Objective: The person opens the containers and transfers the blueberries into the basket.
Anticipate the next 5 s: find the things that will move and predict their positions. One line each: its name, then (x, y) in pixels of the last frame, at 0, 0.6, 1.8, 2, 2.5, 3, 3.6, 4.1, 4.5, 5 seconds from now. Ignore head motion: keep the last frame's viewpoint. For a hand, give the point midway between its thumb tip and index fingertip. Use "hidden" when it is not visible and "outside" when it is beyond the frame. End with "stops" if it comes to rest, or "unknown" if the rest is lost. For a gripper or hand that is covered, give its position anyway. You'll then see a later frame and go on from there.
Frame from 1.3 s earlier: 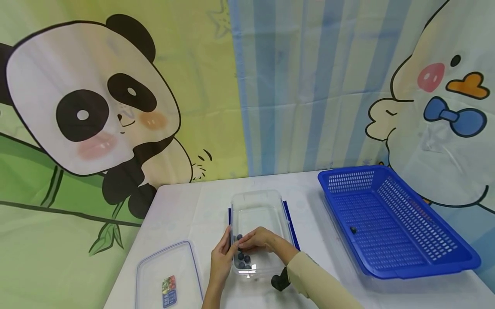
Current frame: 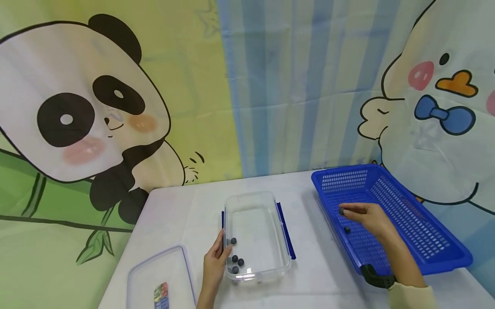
blueberry: (341, 211) (350, 233) hidden hidden hidden hidden hidden hidden hidden hidden
right hand: (340, 211) (351, 235) (357, 235) (355, 222) (289, 226) (246, 254) (251, 264) (254, 270) (255, 273) (256, 275)

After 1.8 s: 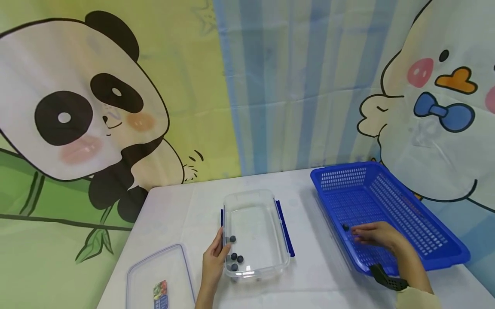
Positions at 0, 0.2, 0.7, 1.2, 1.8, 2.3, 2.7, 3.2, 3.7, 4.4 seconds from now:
right hand: (356, 233) (353, 220) (288, 224) (245, 252) (250, 262) (253, 267) (254, 271) (255, 273) (249, 268) (297, 220)

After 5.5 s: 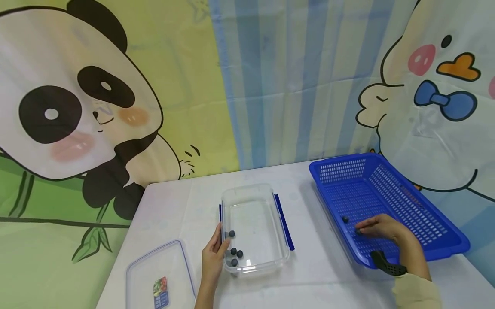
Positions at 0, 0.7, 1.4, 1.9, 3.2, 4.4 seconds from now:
right hand: (359, 231) (360, 235) (358, 212) (276, 231) (241, 255) (238, 261)

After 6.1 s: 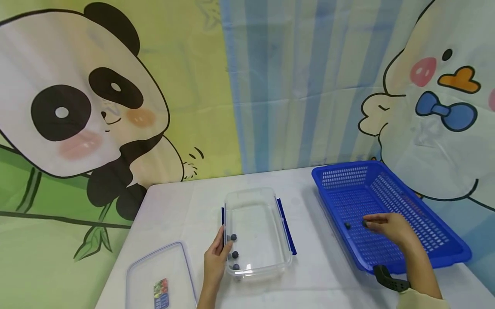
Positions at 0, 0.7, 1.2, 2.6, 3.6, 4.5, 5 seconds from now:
blueberry: (365, 224) (361, 233) (358, 243) hidden hidden hidden hidden
blueberry: hidden hidden hidden hidden hidden (234, 260) (271, 225)
right hand: (363, 222) (363, 234) (369, 233) (240, 267) (236, 271) (234, 262) (274, 224)

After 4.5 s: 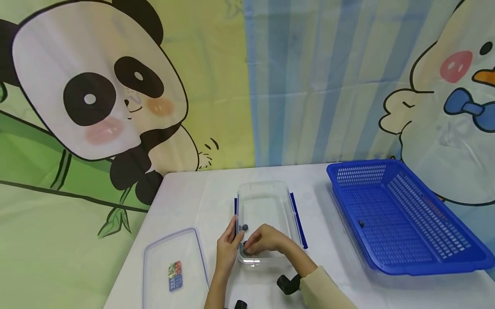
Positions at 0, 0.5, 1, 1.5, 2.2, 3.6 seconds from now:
blueberry: (247, 249) (285, 218) (373, 222) (373, 232) (384, 234) (384, 234)
right hand: (246, 252) (287, 217) (371, 222) (374, 233) (368, 215) (245, 253)

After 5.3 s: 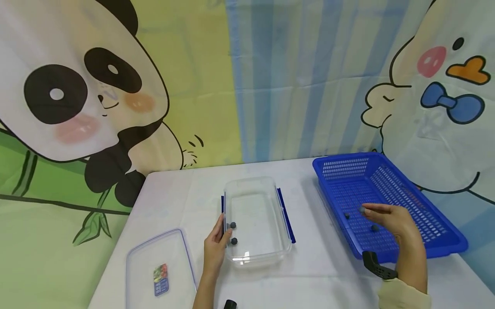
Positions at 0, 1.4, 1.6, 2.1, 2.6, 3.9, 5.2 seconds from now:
blueberry: (364, 211) (359, 228) (368, 238) stops
blueberry: (234, 241) (234, 241) (234, 241) (234, 241) (234, 241) (234, 248) (360, 204)
right hand: (362, 210) (364, 229) (364, 225) (332, 205) (239, 229) (231, 247) (359, 201)

